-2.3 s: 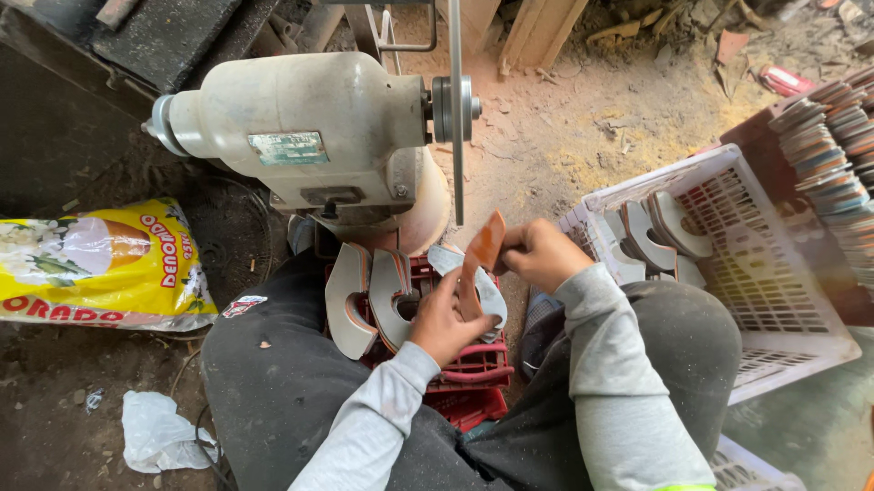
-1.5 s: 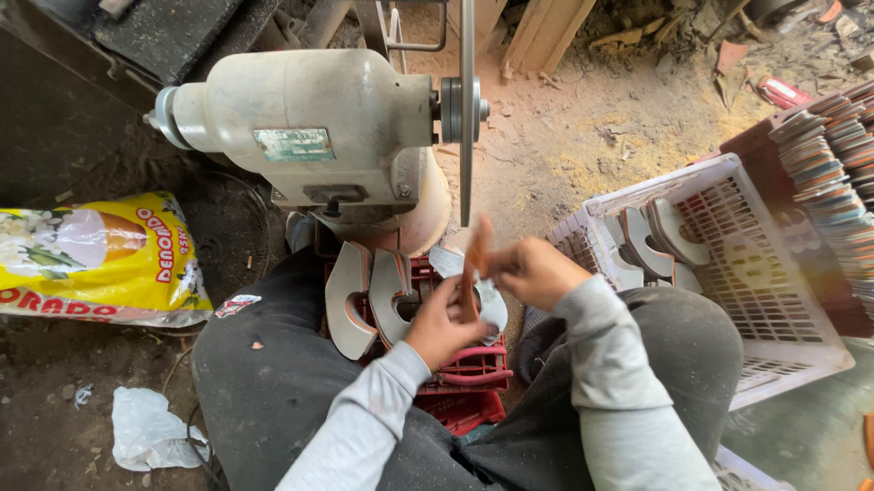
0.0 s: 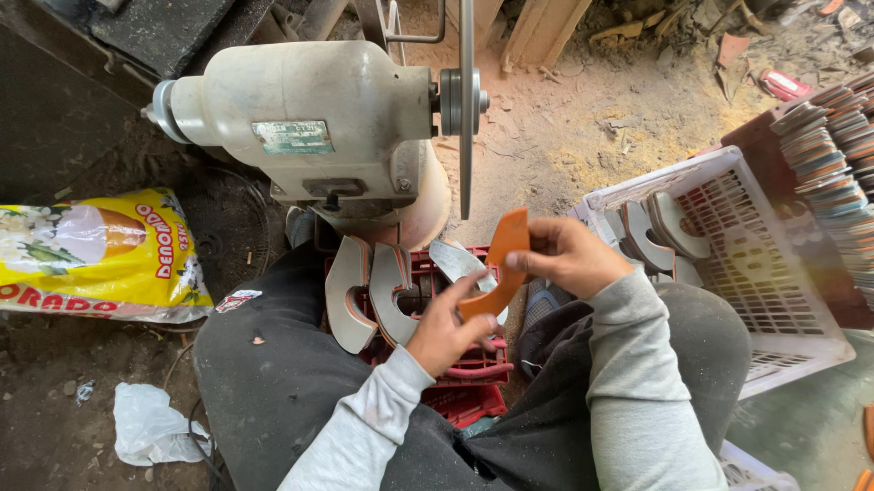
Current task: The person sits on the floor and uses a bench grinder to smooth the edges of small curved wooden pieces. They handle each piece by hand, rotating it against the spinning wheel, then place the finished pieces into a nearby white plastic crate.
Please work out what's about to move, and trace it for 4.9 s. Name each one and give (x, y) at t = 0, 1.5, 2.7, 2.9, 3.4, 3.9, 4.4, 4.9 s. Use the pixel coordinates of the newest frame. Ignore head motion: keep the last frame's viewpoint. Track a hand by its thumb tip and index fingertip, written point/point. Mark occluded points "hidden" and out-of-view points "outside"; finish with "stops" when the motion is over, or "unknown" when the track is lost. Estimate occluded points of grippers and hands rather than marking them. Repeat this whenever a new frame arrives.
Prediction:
orange curved wooden piece: (508, 270) (470, 219) (469, 212) (470, 219) (472, 211) (476, 243) (472, 212) (473, 250)
left hand: (496, 325)/(489, 274) (483, 255)/(485, 237) (486, 266)/(484, 244) (485, 279)/(483, 251) (486, 278)/(483, 248) (474, 294)/(469, 261) (486, 262)/(488, 239) (480, 309)/(474, 277)
right hand: (509, 257)/(499, 247) (491, 215)/(473, 179) (498, 218)/(471, 184) (499, 229)/(474, 198) (492, 214)/(472, 187) (510, 244)/(484, 225) (493, 207)/(473, 177) (497, 272)/(477, 245)

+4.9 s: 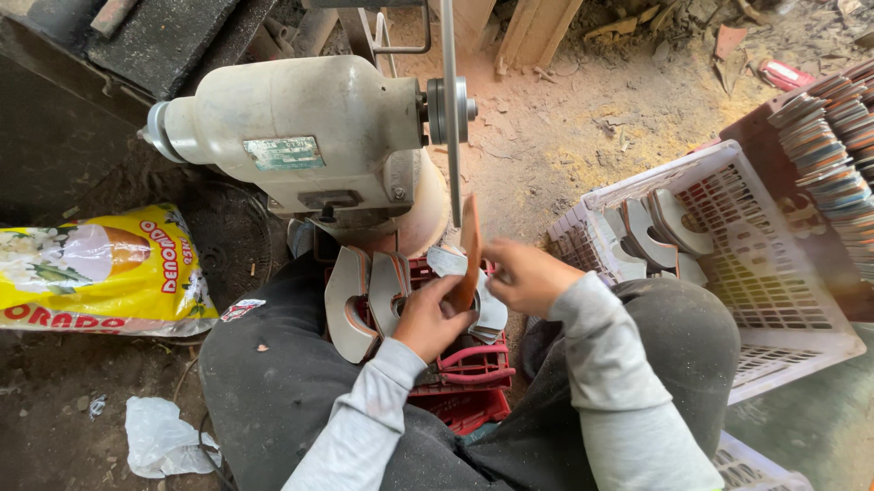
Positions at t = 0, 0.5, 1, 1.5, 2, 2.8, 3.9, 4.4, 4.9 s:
orange curved wooden piece: (470, 255) (469, 211) (465, 216) (503, 262) (471, 221) (473, 244) (467, 235) (468, 251) (467, 239)
left hand: (479, 314)/(472, 282) (481, 255)/(486, 242) (479, 275)/(484, 265) (506, 329)/(479, 285) (483, 259)/(489, 245) (488, 294)/(480, 269) (477, 258)/(483, 242) (480, 302)/(454, 263) (478, 256)/(478, 235)
right hand: (494, 277)/(474, 250) (489, 222)/(472, 181) (485, 242)/(468, 198) (530, 272)/(514, 252) (492, 214)/(472, 188) (508, 245)/(476, 228) (492, 218)/(468, 193) (518, 263)/(497, 256) (495, 219)/(471, 200)

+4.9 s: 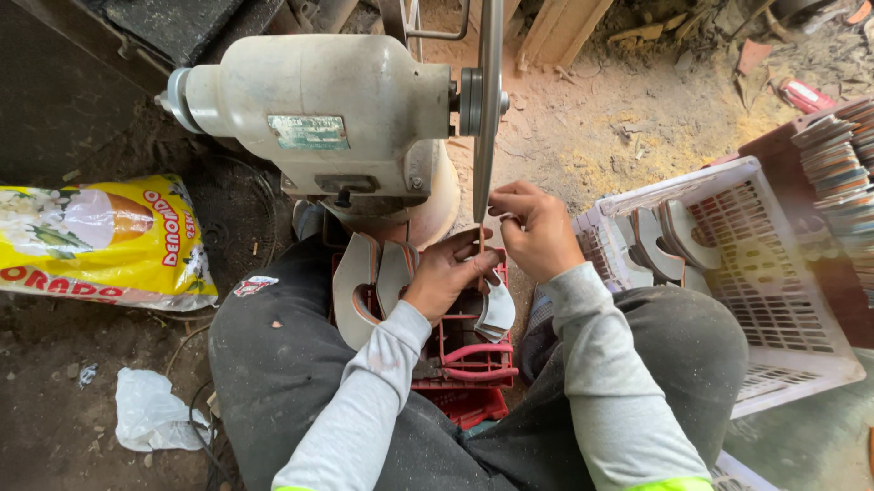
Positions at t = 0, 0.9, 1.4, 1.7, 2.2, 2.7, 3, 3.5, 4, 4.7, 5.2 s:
orange curved wooden piece: (481, 239) (483, 235) (502, 279) (526, 257) (493, 208) (491, 199) (491, 207) (492, 229) (519, 270) (498, 197) (492, 225)
left hand: (491, 257)/(491, 236) (495, 255)/(494, 234) (463, 307)/(462, 261) (496, 300)/(462, 252) (497, 268)/(500, 250) (493, 244)/(497, 243) (491, 260)/(494, 259) (491, 298)/(494, 271) (469, 315)/(475, 278) (498, 253)/(499, 238) (496, 291)/(496, 273)
right hand: (510, 220)/(488, 199) (507, 215)/(484, 193) (521, 250)/(499, 245) (527, 258)/(537, 246) (501, 215)/(491, 193) (501, 202)/(483, 172) (502, 215)/(482, 182) (507, 245)/(484, 208) (543, 270)/(528, 262) (507, 201)/(489, 167) (503, 239)/(483, 202)

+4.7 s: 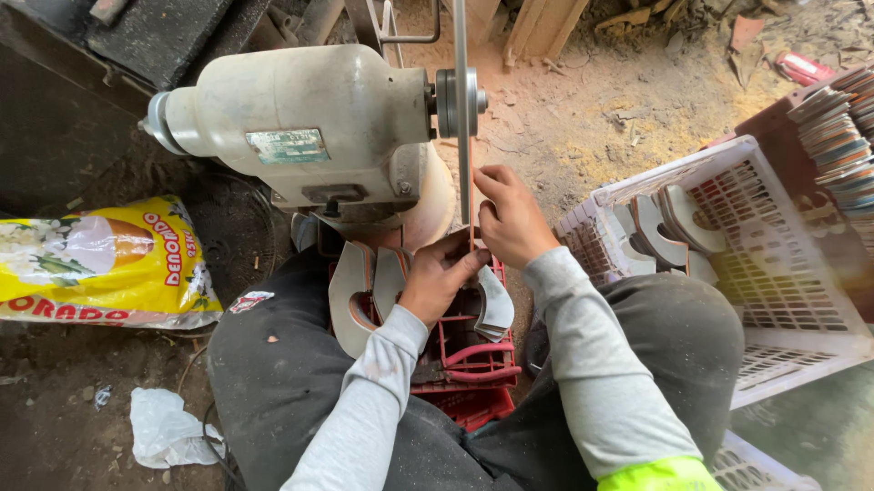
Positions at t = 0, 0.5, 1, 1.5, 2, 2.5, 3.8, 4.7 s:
orange curved wooden piece: (471, 202) (466, 230) (521, 291) (488, 281) stops
gray curved wooden piece: (385, 284) (385, 284) (385, 284) (385, 284) (389, 297) (424, 298) (465, 214) (469, 224)
left hand: (484, 255)/(485, 238) (484, 294)/(484, 275) (529, 361)/(507, 332) (417, 286)/(406, 271) (376, 266)/(364, 255) (380, 265)/(366, 253) (485, 240)/(490, 239) (485, 281)/(483, 256)
right hand: (489, 202)/(469, 168) (488, 240)/(465, 204) (518, 264)/(506, 246) (486, 258)/(477, 241) (402, 350)/(399, 324) (448, 308)/(442, 295) (491, 186)/(468, 162) (490, 217)/(472, 192)

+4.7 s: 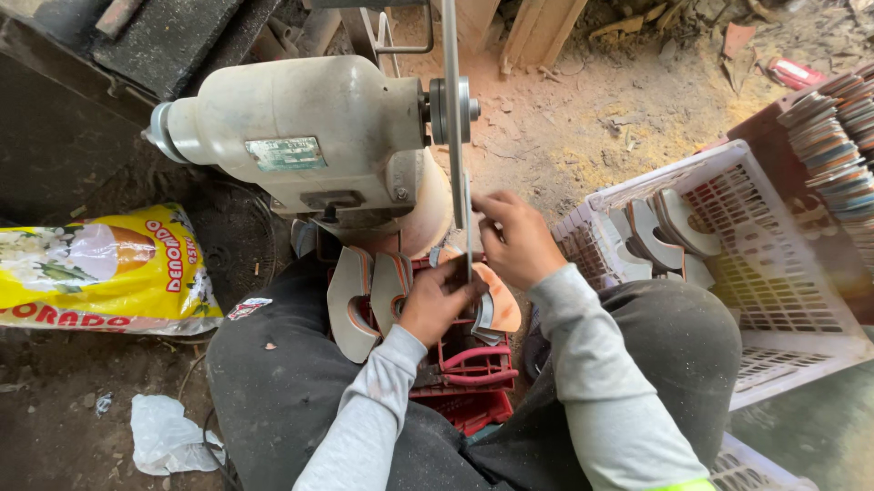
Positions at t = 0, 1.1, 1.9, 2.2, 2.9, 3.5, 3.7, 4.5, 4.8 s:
gray curved wooden piece: (468, 229) (484, 240) (474, 225) (466, 216) (462, 243) (471, 208) (471, 207) (483, 290) (491, 283)
left hand: (483, 286)/(483, 261) (474, 296)/(459, 259) (489, 283)/(480, 253) (484, 256)/(484, 254) (481, 305)/(482, 290) (484, 246)/(489, 249) (485, 244)/(486, 255) (547, 377)/(518, 347) (503, 363)/(473, 273)
right hand: (489, 222)/(471, 198) (509, 233)/(491, 220) (497, 224)/(476, 195) (492, 205)/(468, 170) (489, 246)/(463, 218) (497, 207)/(473, 169) (493, 208)/(470, 168) (514, 310)/(496, 272) (514, 281)/(507, 253)

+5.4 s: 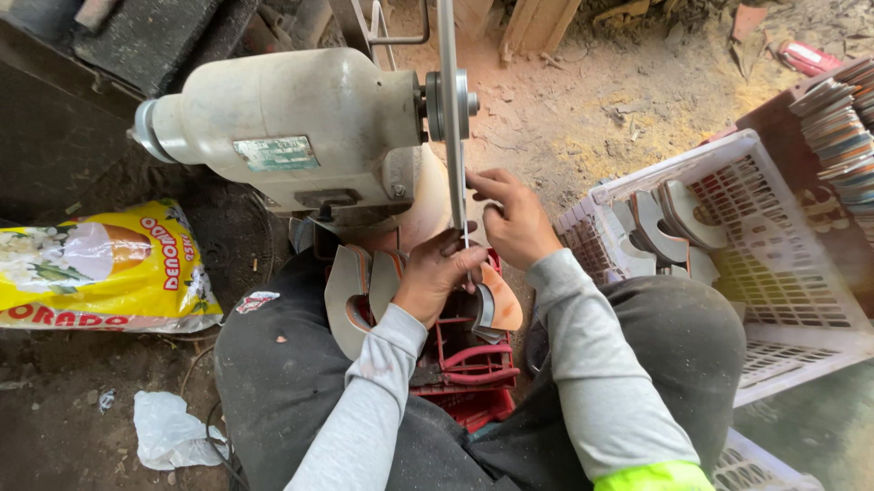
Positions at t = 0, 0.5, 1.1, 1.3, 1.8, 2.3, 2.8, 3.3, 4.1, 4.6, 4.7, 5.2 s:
gray curved wooden piece: (464, 225) (462, 244) (465, 221) (463, 230) (473, 260) (464, 231) (465, 266) (464, 238) (468, 243) (468, 278) (461, 268) (468, 251)
left hand: (477, 252)/(477, 232) (479, 294)/(481, 262) (477, 250)/(483, 228) (475, 264)/(482, 242) (492, 325)/(471, 270) (476, 255)/(481, 234) (488, 324)/(446, 268) (475, 262)/(484, 237) (483, 272)/(487, 243) (488, 333)/(453, 272) (476, 325)/(435, 270) (491, 314)/(479, 269)
right hand: (493, 210)/(465, 174) (491, 238)/(463, 213) (491, 209)/(465, 179) (490, 220)/(464, 194) (512, 252)/(492, 246) (485, 211)/(463, 190) (513, 269)/(491, 261) (484, 213)/(462, 190) (485, 207)/(467, 188) (508, 280)/(490, 274) (518, 281)/(496, 277) (492, 249)/(472, 233)

